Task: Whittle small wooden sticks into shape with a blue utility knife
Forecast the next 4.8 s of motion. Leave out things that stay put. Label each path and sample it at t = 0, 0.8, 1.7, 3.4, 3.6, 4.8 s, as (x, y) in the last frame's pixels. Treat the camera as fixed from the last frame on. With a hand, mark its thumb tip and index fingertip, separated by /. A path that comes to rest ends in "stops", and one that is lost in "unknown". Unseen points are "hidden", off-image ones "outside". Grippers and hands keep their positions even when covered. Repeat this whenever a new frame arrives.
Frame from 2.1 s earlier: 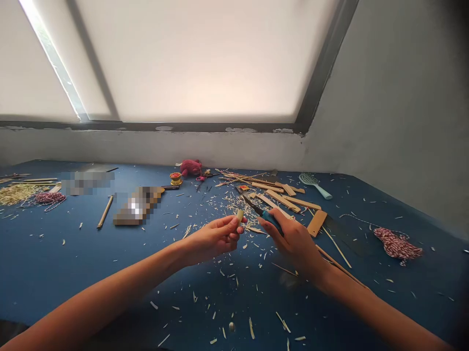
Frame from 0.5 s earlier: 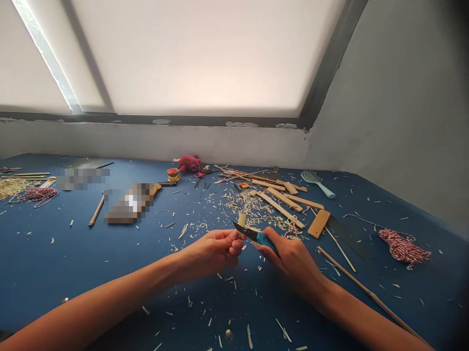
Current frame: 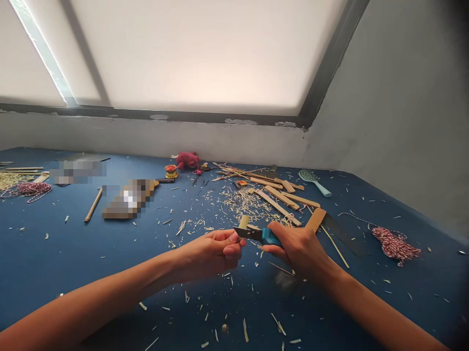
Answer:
blue utility knife: (264, 236) (261, 228) (246, 265) (287, 213) (261, 265) (252, 274)
small carved wooden piece: (243, 225) (232, 227) (222, 258) hidden (228, 274) (226, 276)
left hand: (242, 242)/(243, 245) (234, 238)/(235, 239) (221, 269)/(223, 288) unknown
right hand: (262, 249)/(272, 241) (259, 241)/(270, 231) (246, 279)/(258, 266) (281, 225)/(285, 222) (261, 280)/(271, 264) (255, 300)/(268, 274)

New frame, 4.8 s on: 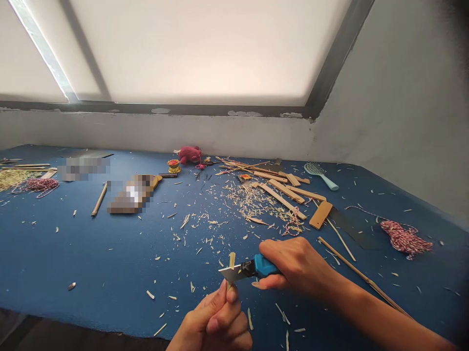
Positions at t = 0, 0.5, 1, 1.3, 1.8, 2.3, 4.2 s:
blue utility knife: (256, 266) (250, 286) (255, 263) (253, 250) (267, 228) (259, 270) (284, 217)
small carved wooden piece: (232, 268) (223, 269) (215, 271) (219, 248) (113, 238) (230, 257) (222, 284)
right hand: (260, 291)/(272, 266) (259, 315)/(272, 275) (259, 290)/(275, 264) (254, 265)/(267, 253) (269, 239)/(275, 236) (260, 284)/(270, 272) (276, 237)/(285, 234)

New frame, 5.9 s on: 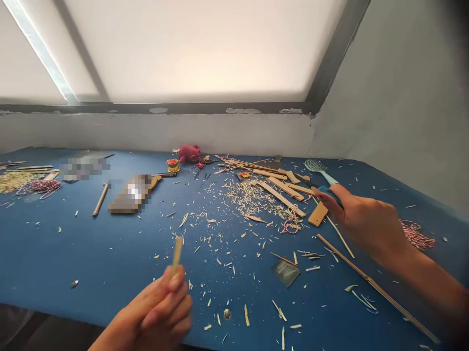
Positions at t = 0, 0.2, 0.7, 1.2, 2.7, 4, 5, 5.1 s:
blue utility knife: (322, 191) (318, 193) (275, 219) (273, 226) (264, 242) (284, 212) (250, 224) (249, 224)
small carved wooden piece: (177, 253) (224, 236) (245, 217) (243, 224) (240, 227) (230, 290) (229, 220) (229, 220)
left hand: (181, 268)/(183, 286) (226, 242)/(235, 258) (244, 225)/(255, 227) (243, 231)/(248, 238) (242, 237)/(254, 254) (234, 306)/(244, 321) (237, 208)/(236, 214) (239, 209)/(236, 215)
right hand: (321, 197)/(333, 201) (315, 202)/(322, 201) (274, 229)/(283, 225) (273, 234)/(280, 235) (264, 252)/(271, 244) (283, 222)/(290, 218) (277, 232)/(239, 222) (274, 231)/(238, 221)

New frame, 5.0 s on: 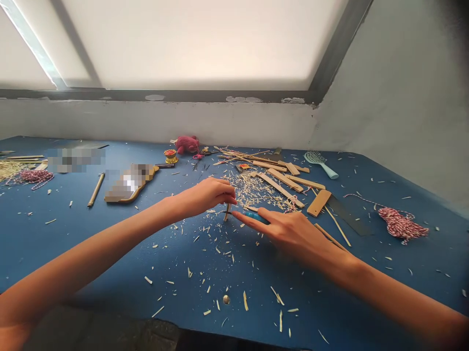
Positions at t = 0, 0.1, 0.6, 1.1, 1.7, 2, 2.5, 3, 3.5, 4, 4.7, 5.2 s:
blue utility knife: (248, 214) (247, 214) (247, 218) (244, 222) (244, 221) (240, 221) (249, 228) (247, 230) (244, 228) (245, 226) (238, 207) (238, 172)
small carved wooden piece: (227, 211) (226, 211) (227, 212) (224, 213) (226, 211) (225, 212) (224, 215) (223, 216) (223, 212) (220, 209) (219, 201) (215, 181)
left hand: (235, 199)/(234, 205) (237, 200)/(234, 206) (237, 203)/(232, 209) (233, 204)/(229, 211) (231, 200)/(229, 207) (233, 202)/(231, 207) (230, 207)/(229, 214) (228, 210)/(228, 216) (226, 204)/(227, 209) (217, 199)/(219, 204) (208, 203)/(209, 208) (219, 175)/(220, 175)
right hand: (275, 222)/(237, 213) (271, 222)/(236, 212) (270, 227)/(237, 215) (263, 232)/(231, 218) (263, 231)/(230, 214) (260, 232)/(238, 208) (272, 236)/(239, 221) (272, 239)/(238, 221) (264, 236)/(237, 218) (270, 236)/(235, 217) (246, 220)/(258, 209) (238, 177)/(252, 170)

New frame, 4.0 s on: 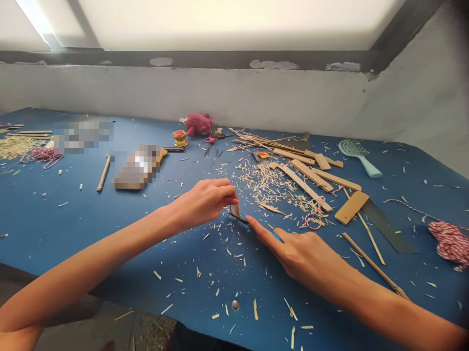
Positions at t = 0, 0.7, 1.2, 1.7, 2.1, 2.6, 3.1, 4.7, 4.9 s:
blue utility knife: (261, 228) (257, 209) (259, 164) (321, 160) (401, 154) (263, 187) (264, 199) hidden outside
small carved wooden piece: (234, 209) (234, 198) (232, 178) (229, 149) (240, 159) (243, 181) (247, 194) outside (192, 281)
left hand: (231, 197)/(233, 202) (220, 200)/(221, 205) (235, 167)/(236, 166) (225, 176)/(231, 177) (244, 168)/(244, 180) (241, 186)/(248, 193) (248, 202)/(252, 215) (245, 349)/outside (210, 320)/outside
right hand: (289, 242)/(251, 219) (266, 228)/(280, 213) (260, 173)/(275, 163) unknown

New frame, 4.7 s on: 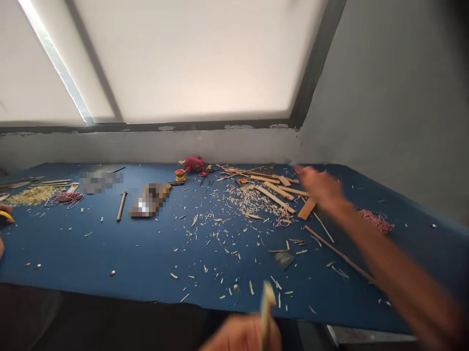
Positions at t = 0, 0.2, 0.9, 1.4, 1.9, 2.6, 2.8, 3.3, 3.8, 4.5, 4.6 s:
blue utility knife: hidden (358, 158) (257, 193) (249, 205) (255, 199) (260, 194) (255, 197) (266, 204) (263, 206) (258, 209) (258, 207)
small carved wooden piece: (267, 307) (208, 245) (235, 197) (236, 204) (238, 202) (239, 216) (236, 217) (247, 223) (245, 225) stops
left hand: (237, 265)/(241, 304) (219, 266)/(214, 279) (236, 199)/(237, 211) (237, 204)/(237, 217) (239, 202)/(237, 213) (238, 223)/(245, 226) (236, 221)/(238, 220) (152, 192)/(142, 198) (153, 190)/(155, 193) (151, 209)/(157, 194) (150, 208)/(155, 194)

